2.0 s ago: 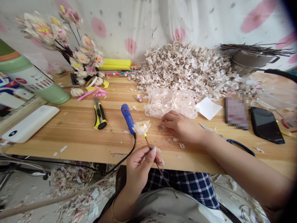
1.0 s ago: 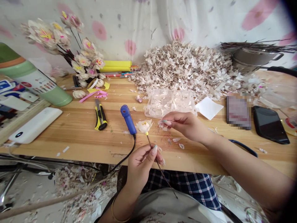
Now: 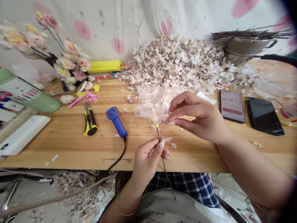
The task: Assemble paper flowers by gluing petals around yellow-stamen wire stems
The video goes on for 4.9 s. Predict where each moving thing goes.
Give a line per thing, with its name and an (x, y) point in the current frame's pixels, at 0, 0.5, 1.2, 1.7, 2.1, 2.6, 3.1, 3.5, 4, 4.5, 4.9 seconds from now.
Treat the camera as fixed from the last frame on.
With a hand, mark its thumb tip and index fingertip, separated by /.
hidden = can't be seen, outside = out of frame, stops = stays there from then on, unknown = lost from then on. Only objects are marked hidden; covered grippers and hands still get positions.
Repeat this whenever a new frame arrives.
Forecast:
white paper flower on wire stem: (157, 123) (158, 123) (159, 124) (159, 124) (158, 124) (158, 125) (159, 126) (159, 126) (160, 127) stops
left hand: (165, 140)/(169, 145) (165, 142)/(170, 147) (167, 143)/(170, 148) (166, 144)/(170, 152) (164, 143)/(170, 151) (165, 145)/(169, 155) (165, 146)/(168, 160) (165, 145)/(168, 159) (166, 146)/(169, 160) (166, 147)/(169, 159) (167, 147)/(170, 164)
right hand: (171, 121)/(168, 124) (170, 120)/(165, 124) (170, 119)/(166, 115) (171, 117)/(168, 114) (173, 128)/(166, 130) (171, 127)/(164, 128) (172, 125)/(166, 128) (174, 128)/(167, 130) (175, 129)/(166, 132) (174, 128)/(168, 129) (174, 127)/(170, 125)

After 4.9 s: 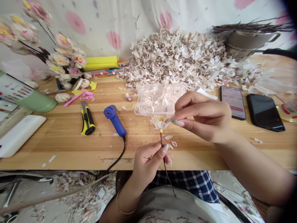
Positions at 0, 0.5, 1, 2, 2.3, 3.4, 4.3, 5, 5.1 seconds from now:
white paper flower on wire stem: (161, 127) (160, 134) (182, 177) (186, 160) (187, 161) (158, 130) (148, 127) (147, 130) (149, 132)
left hand: (167, 146)/(171, 163) (168, 155)/(175, 163) (181, 175)/(179, 182) (182, 167)/(179, 171) (181, 167)/(182, 171) (166, 149)/(170, 156) (156, 149)/(163, 151) (154, 152)/(163, 153) (156, 155)/(164, 157)
right hand: (175, 126)/(172, 124) (183, 148)/(181, 102) (190, 100)/(186, 110) (180, 140)/(194, 147) (184, 141)/(194, 150) (197, 93)/(201, 98) (161, 129)/(157, 128) (135, 132)/(139, 130) (125, 131)/(133, 126)

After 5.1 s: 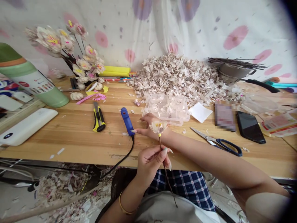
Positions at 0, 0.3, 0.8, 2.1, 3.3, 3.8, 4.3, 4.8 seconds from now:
white paper flower on wire stem: (159, 131) (161, 131) (145, 130) (147, 117) (148, 118) (147, 118) (123, 115) (104, 117)
blue hot glue gun: (127, 121) (125, 121) (141, 101) (174, 136) (175, 136) (174, 137) (168, 114) (125, 122)
left hand: (165, 150)/(171, 154) (167, 150)/(171, 154) (152, 149)/(161, 151) (152, 132)/(155, 135) (152, 133)/(156, 135) (152, 132)/(155, 135) (129, 130)/(132, 130) (115, 134)/(120, 133)
right hand: (134, 131)/(141, 128) (123, 128)/(133, 122) (137, 112)/(138, 114) (163, 142)/(172, 143) (164, 142)/(173, 143) (164, 144)/(174, 144) (160, 118)/(159, 126) (112, 126)/(120, 126)

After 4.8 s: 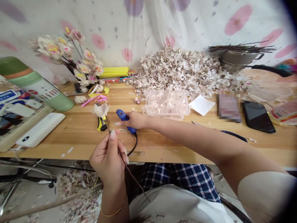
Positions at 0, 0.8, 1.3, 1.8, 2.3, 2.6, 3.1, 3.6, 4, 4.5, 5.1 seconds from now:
white paper flower on wire stem: (103, 116) (145, 115) (158, 111) (160, 113) (166, 115) stops
small white paper petal: hidden (162, 128) (163, 125) (170, 113) (173, 112) stops
left hand: (114, 132)/(120, 130) (150, 128)/(153, 129) (162, 124)/(164, 127) (165, 126)/(167, 130) (169, 128)/(171, 132) (171, 129)/(173, 134) (172, 130)/(173, 134) (172, 131)/(175, 136) (169, 130)/(172, 134) stops
right hand: (114, 125)/(122, 125) (166, 128)/(162, 128) (169, 123)/(164, 122) (171, 111)/(171, 112) (181, 112)/(177, 100) (178, 112)/(173, 99) (177, 111)/(171, 101) (176, 111)/(173, 102) (181, 114)/(177, 112) (178, 118)/(174, 115) (179, 118)/(174, 114)

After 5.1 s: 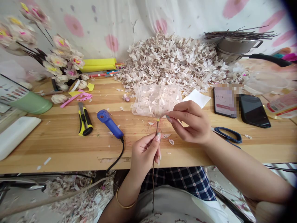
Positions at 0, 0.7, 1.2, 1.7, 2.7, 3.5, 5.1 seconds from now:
white paper flower on wire stem: (158, 116) (158, 117) (158, 117) (157, 116) (157, 119) (158, 124) (182, 169)
left hand: (161, 134)/(165, 137) (160, 134)/(165, 137) (161, 134)/(165, 138) (160, 134)/(163, 139) (161, 140)/(165, 144) (156, 144)/(164, 146) (178, 172)/(171, 173)
right hand: (172, 119)/(165, 116) (172, 119)/(165, 116) (173, 122)/(166, 120) (174, 124)/(167, 123) (175, 121)/(165, 118) (185, 98)/(178, 104) (179, 108)/(177, 117)

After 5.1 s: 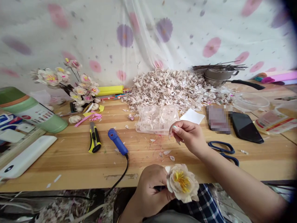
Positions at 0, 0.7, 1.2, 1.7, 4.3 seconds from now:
white paper flower on wire stem: (181, 183) (176, 172) (176, 175) (178, 172) (164, 215)
small white paper petal: (153, 141) (153, 141) (153, 141) (153, 141) (147, 144)
right hand: (173, 127)/(173, 134) (186, 190)/(164, 167) (189, 192)/(165, 164) (200, 198)/(166, 160) (148, 143)/(143, 142)

